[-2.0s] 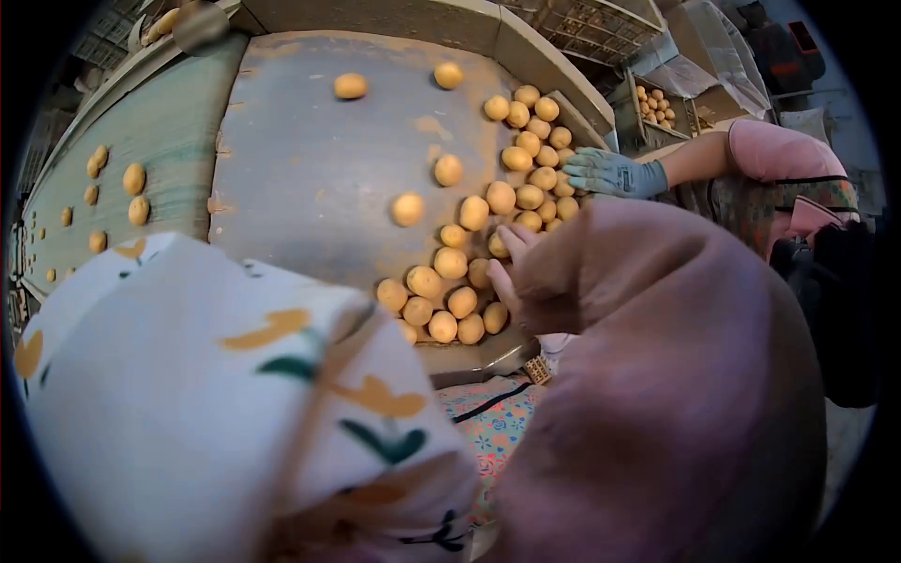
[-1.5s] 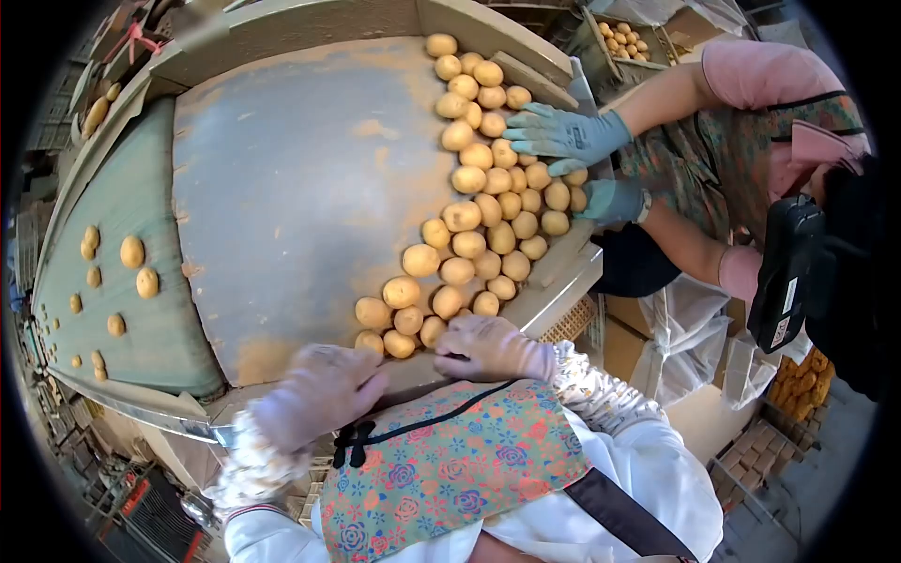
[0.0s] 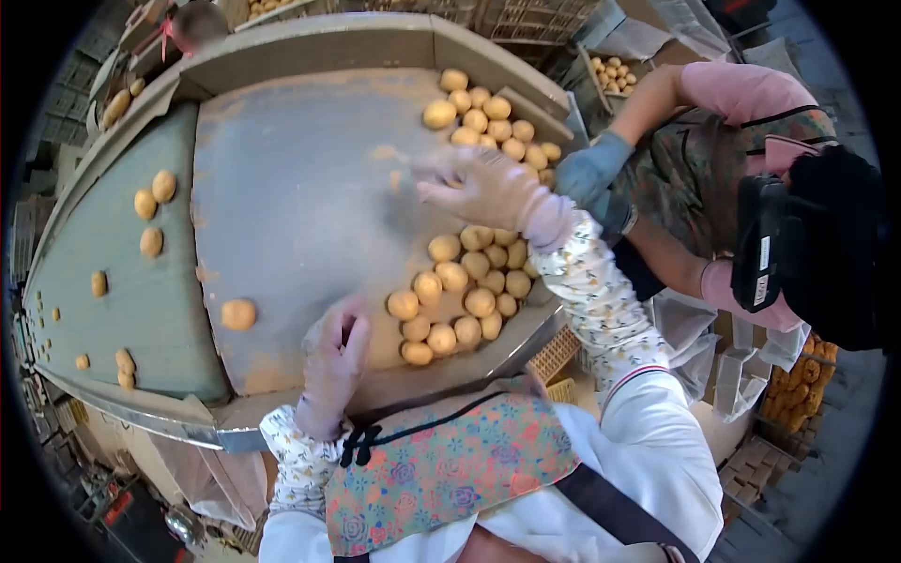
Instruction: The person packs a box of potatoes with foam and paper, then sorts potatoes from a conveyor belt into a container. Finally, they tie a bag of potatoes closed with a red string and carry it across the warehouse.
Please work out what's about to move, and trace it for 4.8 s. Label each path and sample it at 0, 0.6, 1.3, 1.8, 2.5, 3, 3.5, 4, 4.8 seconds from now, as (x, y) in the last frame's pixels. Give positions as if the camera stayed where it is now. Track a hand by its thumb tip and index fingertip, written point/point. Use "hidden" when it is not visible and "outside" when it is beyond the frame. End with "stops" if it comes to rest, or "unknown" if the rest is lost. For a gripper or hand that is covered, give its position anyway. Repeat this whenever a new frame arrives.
large oval yellow potato: hidden (417, 348) (417, 314) (400, 330) (351, 318) (363, 301) (355, 315) (344, 482) hidden
left hand: (362, 327)/(359, 308) (422, 359)/(417, 332) (429, 325)/(414, 291) (389, 328)/(387, 318) (335, 312)/(338, 277) (341, 312)/(347, 280) (313, 315)/(333, 292) (303, 310)/(310, 284) (400, 347)/(393, 340)
right hand: (432, 200)/(430, 170) (459, 322)/(460, 306) (413, 337)/(402, 283) (397, 352)/(377, 300) (351, 343)/(319, 294) (362, 329)/(338, 279) (348, 339)/(326, 298) (282, 450)/(230, 401) (468, 356)/(475, 346)

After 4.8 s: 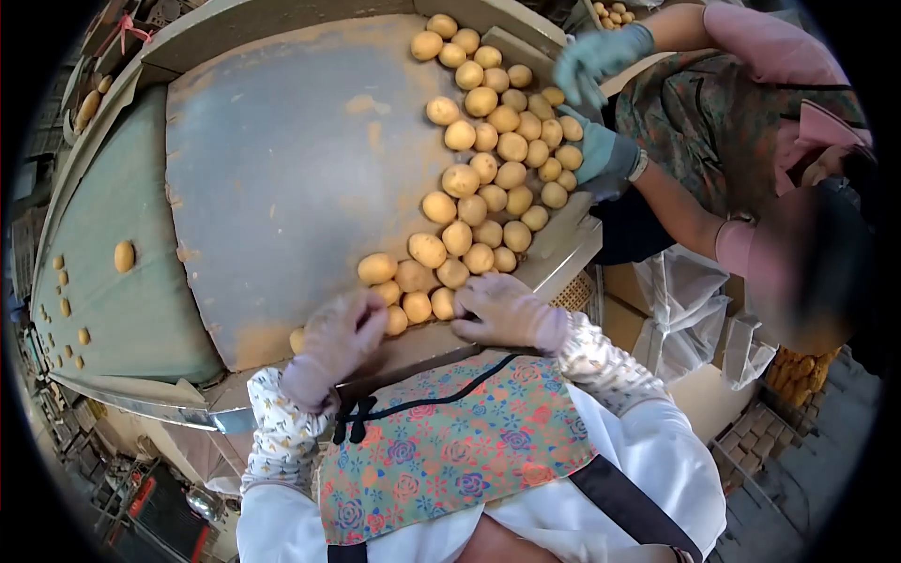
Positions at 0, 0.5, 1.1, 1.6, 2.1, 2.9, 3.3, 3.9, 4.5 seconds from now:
small yellow potato: (300, 339) (315, 346) (327, 307) (398, 331) hidden hidden hidden hidden hidden
large round yellow potato: (439, 207) (439, 207) (439, 207) (439, 207) (439, 207) (401, 193) (351, 290) (360, 290) hidden
left hand: (382, 314)/(376, 307) (307, 318)/(298, 300) (303, 302)/(315, 288) (404, 355)/(399, 311) (337, 315)/(320, 265) (347, 309)/(326, 266) (360, 314)/(349, 251) (327, 285)/(369, 274) (264, 290)/(291, 262)
right hand: (458, 321)/(467, 309) (456, 246)/(462, 200) (389, 298)/(384, 236) (374, 310)/(369, 310) (549, 258)/(555, 229) (392, 212)/(405, 170) (434, 270)/(433, 210) (355, 325)/(341, 260) (204, 178)/(193, 102)

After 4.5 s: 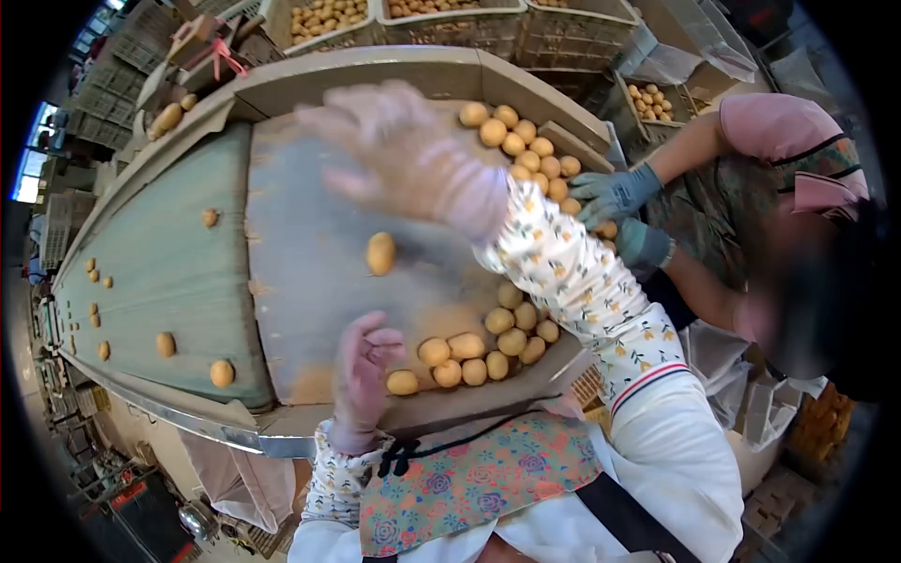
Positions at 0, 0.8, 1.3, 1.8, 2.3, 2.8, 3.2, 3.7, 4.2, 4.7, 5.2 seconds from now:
left hand: (356, 333)/(379, 313) (427, 350)/(421, 319) (424, 364)/(422, 356) (409, 347)/(409, 332) (397, 359)/(424, 339) (371, 403)/(380, 367) (354, 371)/(344, 341) (364, 363)/(378, 347) (401, 352)/(396, 321) (377, 363)/(381, 353) (362, 356)/(356, 336)
right hand: (345, 229)/(335, 161) (511, 288)/(526, 258) (492, 218)/(495, 200) (523, 212)/(521, 199) (404, 369)/(382, 350) (383, 401)/(368, 383) (407, 494)/(356, 555) (469, 283)/(483, 242) (499, 363)/(503, 357) (505, 356)/(518, 355) (479, 382)/(471, 338)

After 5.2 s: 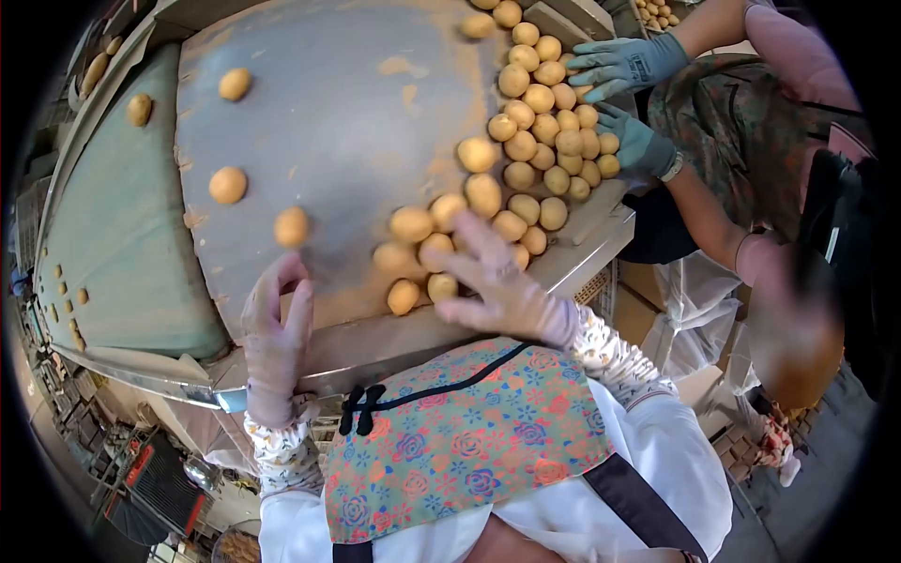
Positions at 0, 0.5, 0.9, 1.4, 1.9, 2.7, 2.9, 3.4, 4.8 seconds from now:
left hand: (302, 286)/(293, 262) (356, 288)/(334, 243) (448, 304)/(451, 245) (438, 335)/(408, 306) (390, 282)/(388, 265) (385, 262)/(371, 247) (414, 312)/(404, 300) (435, 317)/(449, 302) (396, 296)/(423, 327)
right hand: (447, 310)/(435, 254) (493, 203)/(506, 158) (441, 305)/(428, 253) (484, 197)/(505, 144) (416, 245)/(412, 194) (464, 287)/(447, 235) (467, 235)/(453, 180) (454, 306)/(438, 258) (430, 340)/(428, 329)

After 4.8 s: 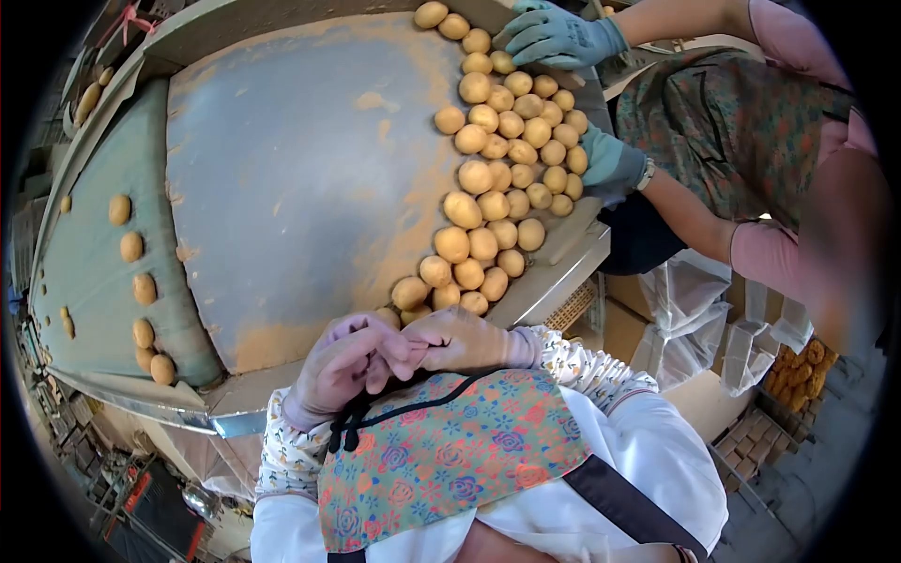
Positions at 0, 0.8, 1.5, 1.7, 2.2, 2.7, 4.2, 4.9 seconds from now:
left hand: (369, 324)/(398, 353) (277, 298)/(284, 250) (293, 326)/(266, 316) (341, 336)/(338, 325) (335, 296)/(323, 295) (322, 276)/(295, 234) (404, 326)/(353, 299) (268, 382)/(278, 396)
right hand: (407, 365)/(406, 355) (449, 217)/(472, 160) (453, 287)/(445, 217) (442, 314)/(425, 260) (443, 179)/(465, 124) (409, 167)/(433, 107) (434, 217)/(396, 239) (436, 299)/(424, 246)

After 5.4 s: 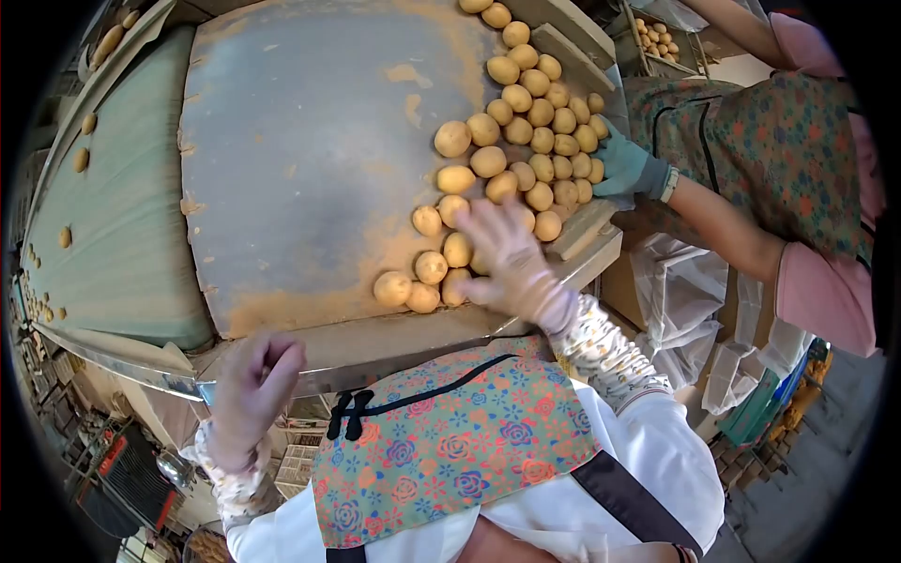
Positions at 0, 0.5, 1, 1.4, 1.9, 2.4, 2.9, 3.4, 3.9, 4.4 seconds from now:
left hand: (302, 369)/(299, 359) (379, 292)/(367, 275) (353, 270)/(315, 212) (348, 265)/(333, 220) (408, 325)/(406, 285) (345, 254)/(320, 209) (371, 276)/(349, 220) (359, 255)/(330, 202) (377, 272)/(358, 213) (409, 300)/(398, 254)
right hand: (464, 284)/(462, 212) (436, 214)/(423, 201) (333, 328)/(296, 270) (449, 98)/(469, 70) (474, 260)/(495, 260) (467, 241)/(499, 166) (443, 299)/(459, 237) (465, 228)/(475, 179) (423, 282)/(425, 236) (463, 297)/(475, 272)

